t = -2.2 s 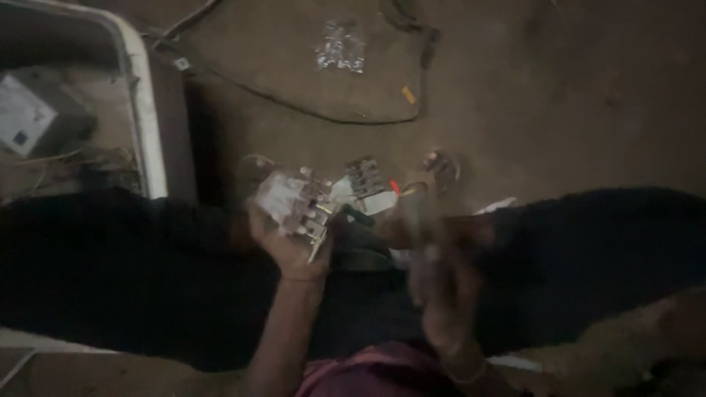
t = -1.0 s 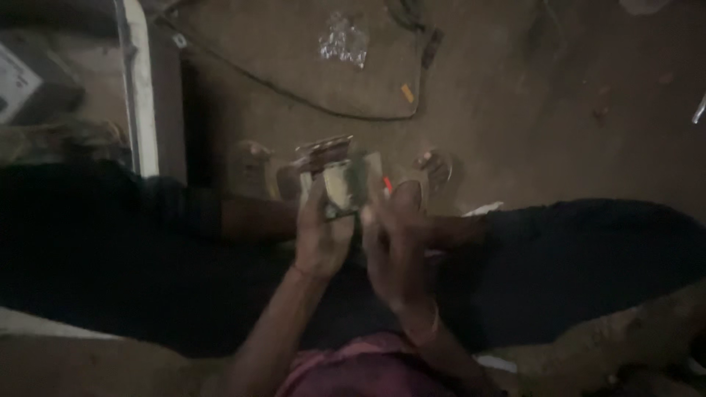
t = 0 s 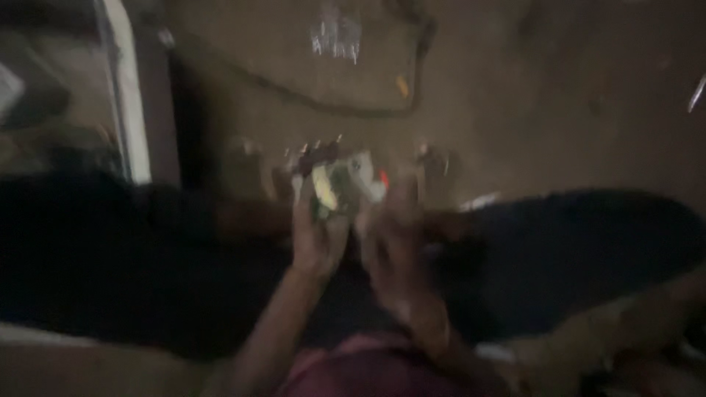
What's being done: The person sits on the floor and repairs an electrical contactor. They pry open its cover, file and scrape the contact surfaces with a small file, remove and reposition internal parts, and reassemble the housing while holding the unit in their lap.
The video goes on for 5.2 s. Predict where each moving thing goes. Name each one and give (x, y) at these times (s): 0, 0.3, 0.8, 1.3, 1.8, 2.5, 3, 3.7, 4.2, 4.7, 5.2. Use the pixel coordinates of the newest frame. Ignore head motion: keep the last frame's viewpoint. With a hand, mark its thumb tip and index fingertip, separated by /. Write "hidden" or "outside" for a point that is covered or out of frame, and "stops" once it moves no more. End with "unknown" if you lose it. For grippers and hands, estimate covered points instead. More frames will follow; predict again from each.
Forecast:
grey contactor body with metal base plate: (334, 182) (330, 181) (333, 174) (321, 186) (327, 191) (240, 184) (292, 205) (335, 163) (337, 161) (350, 198) (320, 193)
large folded yellow-backed sandpaper: (347, 190) (344, 197) (351, 203) (426, 234) (413, 226) (367, 263) hidden hidden (557, 146) (478, 166) (468, 171)
left hand: (328, 192)/(334, 167) (338, 202)/(332, 167) (332, 191)/(327, 161) (290, 191)/(313, 174) (300, 202)/(324, 186) (239, 207)/(245, 164) (277, 234)/(298, 198) (330, 168)/(337, 141) (348, 191)/(321, 149) (362, 214)/(342, 178) (286, 200)/(316, 176)
right hand: (365, 219)/(364, 199) (360, 226)/(365, 196) (366, 198)/(367, 174) (432, 267)/(419, 244) (439, 252)/(422, 216) (388, 279)/(378, 241) (677, 325)/(696, 281) (610, 167)/(599, 136) (577, 187)/(560, 158) (492, 190)/(480, 173) (469, 198)/(463, 173)

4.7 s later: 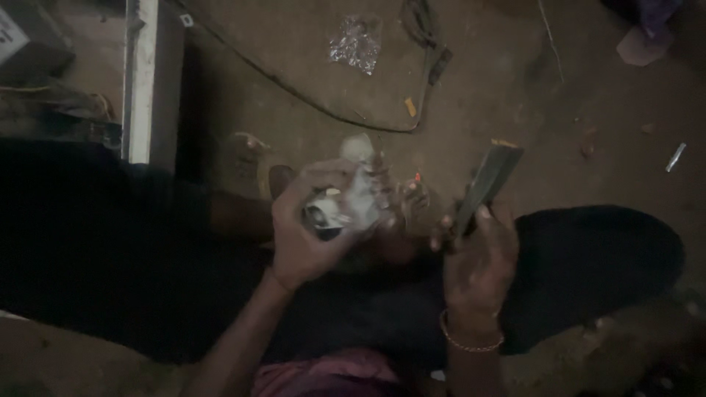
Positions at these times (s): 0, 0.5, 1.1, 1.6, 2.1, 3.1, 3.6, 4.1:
grey contactor body with metal base plate: (351, 198) (314, 189) (340, 231) (328, 235) (338, 223) (323, 215) (332, 211) (341, 201)
large folded yellow-backed sandpaper: (487, 185) (476, 189) (479, 193) (470, 197) (405, 197) (381, 211) (366, 206) (386, 236)
left hand: (360, 218)/(346, 176) (283, 191)/(318, 172) (327, 242)/(352, 201) (357, 272)/(327, 188) (367, 246)/(351, 190) (356, 229)/(337, 181) (352, 224)/(340, 177) (353, 214)/(346, 179)
right hand: (498, 211)/(487, 193) (474, 216)/(470, 190) (489, 211)/(477, 186) (493, 218)/(466, 216) (402, 239)/(411, 216) (401, 252)/(403, 233) (384, 255)/(381, 227) (390, 252)/(389, 233)

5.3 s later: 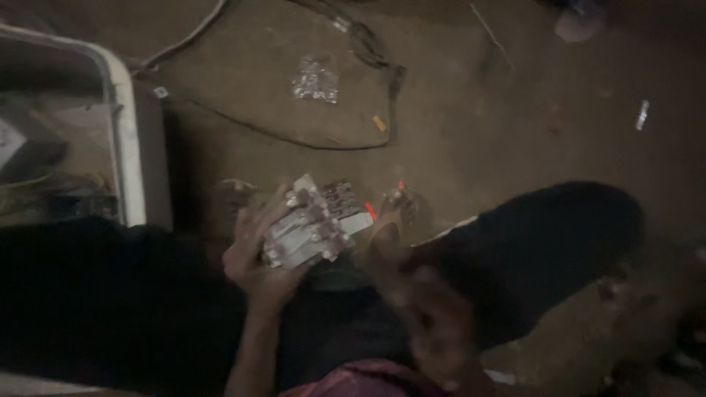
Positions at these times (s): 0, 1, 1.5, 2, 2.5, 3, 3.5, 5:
grey contactor body with metal base plate: (306, 228) (284, 148) (275, 154) (282, 162) stops
large folded yellow-backed sandpaper: (377, 265) hidden hidden hidden (536, 168) (474, 141) (437, 139) (427, 164)
brown four-pole contact block: (339, 198) (339, 198) (339, 198) (347, 194) (355, 190) (387, 152) (400, 168) (349, 158)
left hand: (335, 245)/(295, 205) (298, 149)/(279, 143) (295, 151)/(252, 134) (361, 181)/(326, 148) (375, 196)/(354, 145) (411, 176)/(379, 106) (409, 201)/(385, 122) (289, 116)/(353, 104)

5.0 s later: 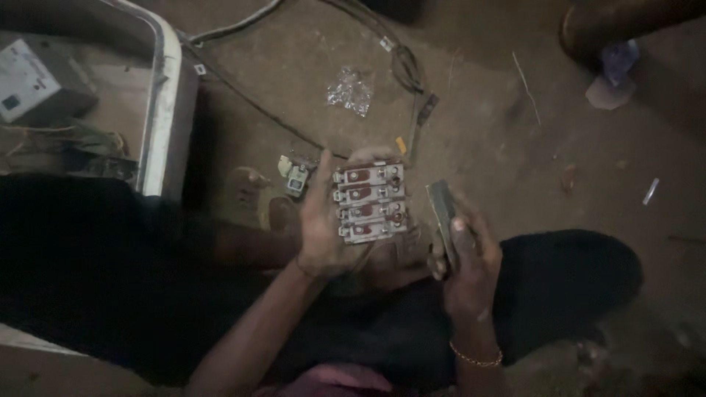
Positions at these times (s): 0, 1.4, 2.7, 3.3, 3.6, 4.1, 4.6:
large folded yellow-backed sandpaper: (445, 221) (455, 209) (451, 224) (435, 224) (431, 208) (480, 236) (380, 225)
brown four-pole contact block: (372, 203) (406, 242) (412, 213) (432, 230) (423, 229) (431, 231) (380, 214)
left hand: (322, 150)/(389, 153) (356, 194)/(410, 207) (368, 185)/(406, 184) (414, 269)/(407, 171) (343, 190)/(404, 170) (377, 211)/(406, 190) (330, 185)/(356, 186)
right hand: (458, 221)/(450, 195) (460, 224)/(455, 214) (460, 231)/(467, 225) (433, 241)/(438, 214) (457, 212)/(458, 197) (484, 249)/(497, 219) (381, 246)/(392, 211)

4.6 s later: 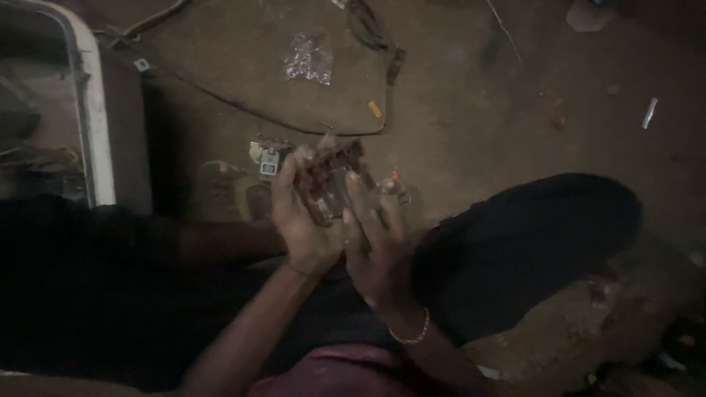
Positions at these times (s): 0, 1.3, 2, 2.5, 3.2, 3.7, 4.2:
large folded yellow-backed sandpaper: (344, 193) (344, 207) (338, 250) (352, 246) (301, 216) (352, 241) (333, 220)
brown four-pole contact block: (331, 180) (327, 183) (307, 180) (324, 189) (330, 190) (328, 192) (316, 202)
left hand: (284, 159)/(312, 156) (285, 154)/(314, 155) (267, 168)/(304, 159) (273, 171)/(306, 159) (287, 182)/(304, 166) (277, 177)/(325, 132) (272, 164)/(327, 155)
right hand: (348, 214)/(354, 176) (355, 229)/(360, 193) (352, 263)/(354, 235) (349, 276)/(346, 249) (329, 265)/(327, 247) (361, 265)/(363, 239) (361, 265)/(353, 247)

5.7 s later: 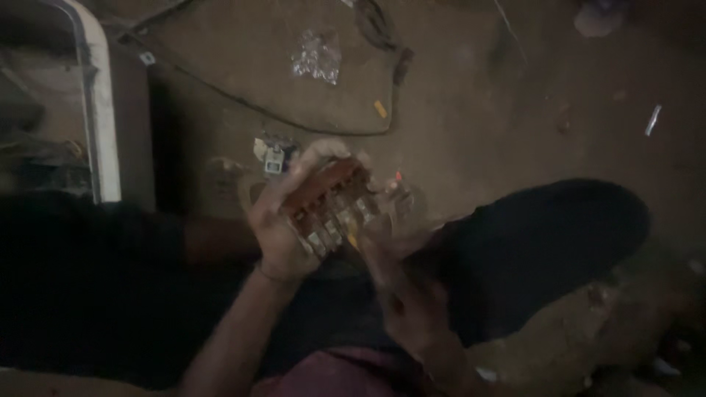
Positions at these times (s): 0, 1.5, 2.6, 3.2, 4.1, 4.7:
large folded yellow-backed sandpaper: (355, 229) (433, 193) hidden (436, 169) stops
brown four-pole contact block: (330, 207) (361, 208) (336, 174) (326, 182) (330, 215) (315, 219)
small yellow sandpaper piece: (381, 109) (381, 109) (381, 109) (386, 102) (619, 89) (437, 176)
left hand: (299, 166)/(344, 156) (368, 196)/(382, 187) (297, 126)/(351, 123) (288, 139)/(332, 134) (290, 162)/(353, 153) (262, 170)/(333, 155)
right hand: (385, 269)/(380, 256) (432, 210)/(437, 192) (699, 237)/(695, 239) (383, 71)/(392, 56) (662, 72)/(640, 54) (450, 185)/(452, 173)

